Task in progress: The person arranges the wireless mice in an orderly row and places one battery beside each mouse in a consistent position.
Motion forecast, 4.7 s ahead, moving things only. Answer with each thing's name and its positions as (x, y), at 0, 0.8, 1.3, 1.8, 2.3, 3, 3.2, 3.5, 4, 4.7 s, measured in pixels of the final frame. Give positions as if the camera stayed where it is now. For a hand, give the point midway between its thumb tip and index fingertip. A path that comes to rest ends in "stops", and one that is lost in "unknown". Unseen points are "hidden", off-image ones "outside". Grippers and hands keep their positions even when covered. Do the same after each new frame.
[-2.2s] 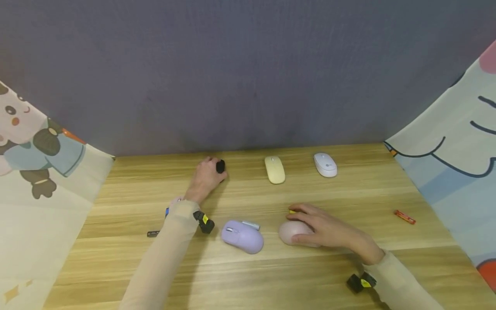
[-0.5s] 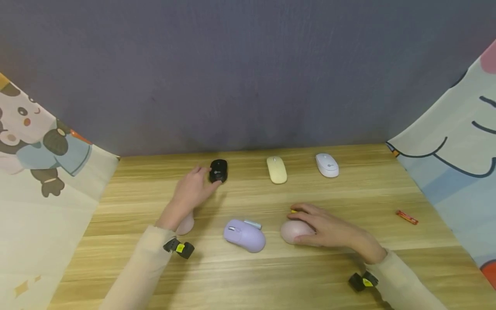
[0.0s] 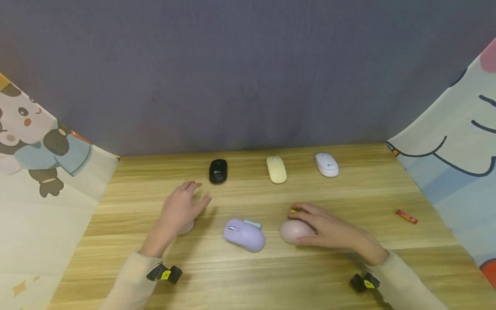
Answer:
dusty pink wireless mouse: (299, 232) (299, 232) (296, 238) (299, 231) (325, 201) (340, 196) (341, 198) (341, 202) (341, 203) (344, 199)
left hand: (206, 191) (188, 206) stops
right hand: (295, 231) (296, 236) (293, 241) (299, 231) (325, 202) (342, 197) (343, 198) (344, 202) (343, 200) (341, 194)

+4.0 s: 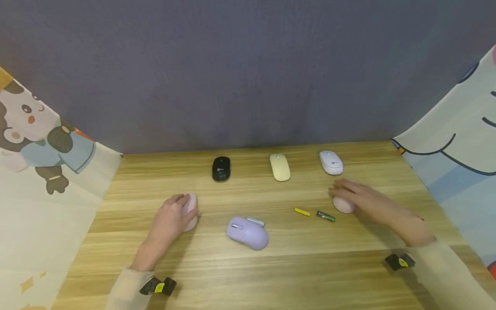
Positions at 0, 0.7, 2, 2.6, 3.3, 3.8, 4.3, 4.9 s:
right hand: (348, 199) (346, 193) (345, 191) (346, 192) (346, 190) (341, 188) (325, 190) (303, 198)

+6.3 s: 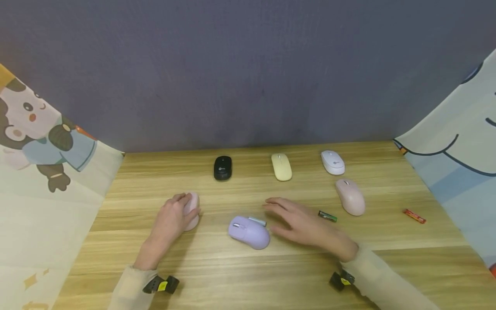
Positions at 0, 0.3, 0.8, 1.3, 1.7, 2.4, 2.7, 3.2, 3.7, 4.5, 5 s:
purple wireless mouse: (250, 232) (250, 232) (250, 233) (251, 235) (253, 236) (252, 239) (250, 239) (252, 237) (262, 214) (279, 196) (279, 197)
right hand: (269, 220) (262, 226) (255, 239) (256, 245) (253, 246) (250, 247) (247, 246) (248, 243) (260, 216) (278, 194) (278, 195)

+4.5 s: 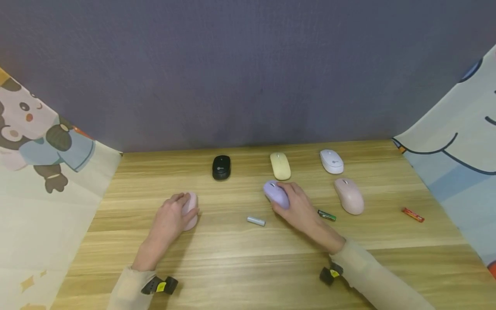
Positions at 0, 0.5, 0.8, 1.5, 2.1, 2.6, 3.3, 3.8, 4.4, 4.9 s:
purple wireless mouse: (277, 195) (277, 197) (279, 198) (284, 200) (287, 200) stops
right hand: (277, 194) (277, 194) (277, 195) (281, 198) (285, 198) (287, 198) (287, 198) (289, 198) (304, 194) (319, 192)

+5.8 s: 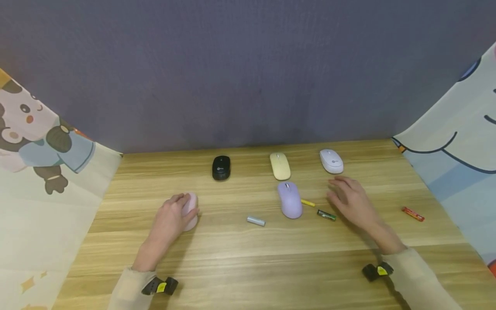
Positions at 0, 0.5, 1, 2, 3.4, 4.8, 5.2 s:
pale pink wireless mouse: (188, 212) (188, 212) (189, 211) (197, 207) (218, 203) (224, 205) (224, 205)
left hand: (193, 203) (193, 203) (194, 203) (201, 201) (224, 198) (230, 198) (230, 198)

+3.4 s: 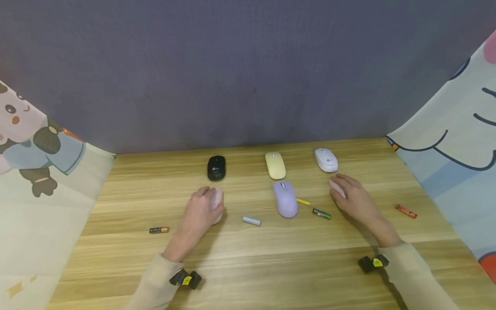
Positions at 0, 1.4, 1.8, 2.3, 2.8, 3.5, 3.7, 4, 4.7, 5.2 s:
black and green battery: (322, 214) (322, 214) (322, 214) (322, 214) (322, 214) (320, 212) (320, 212) (320, 213) (325, 204) (333, 182)
right hand: (335, 185) (336, 185) (335, 185) (335, 186) (327, 197) (320, 211) (320, 212) (320, 215) (324, 207) (334, 185)

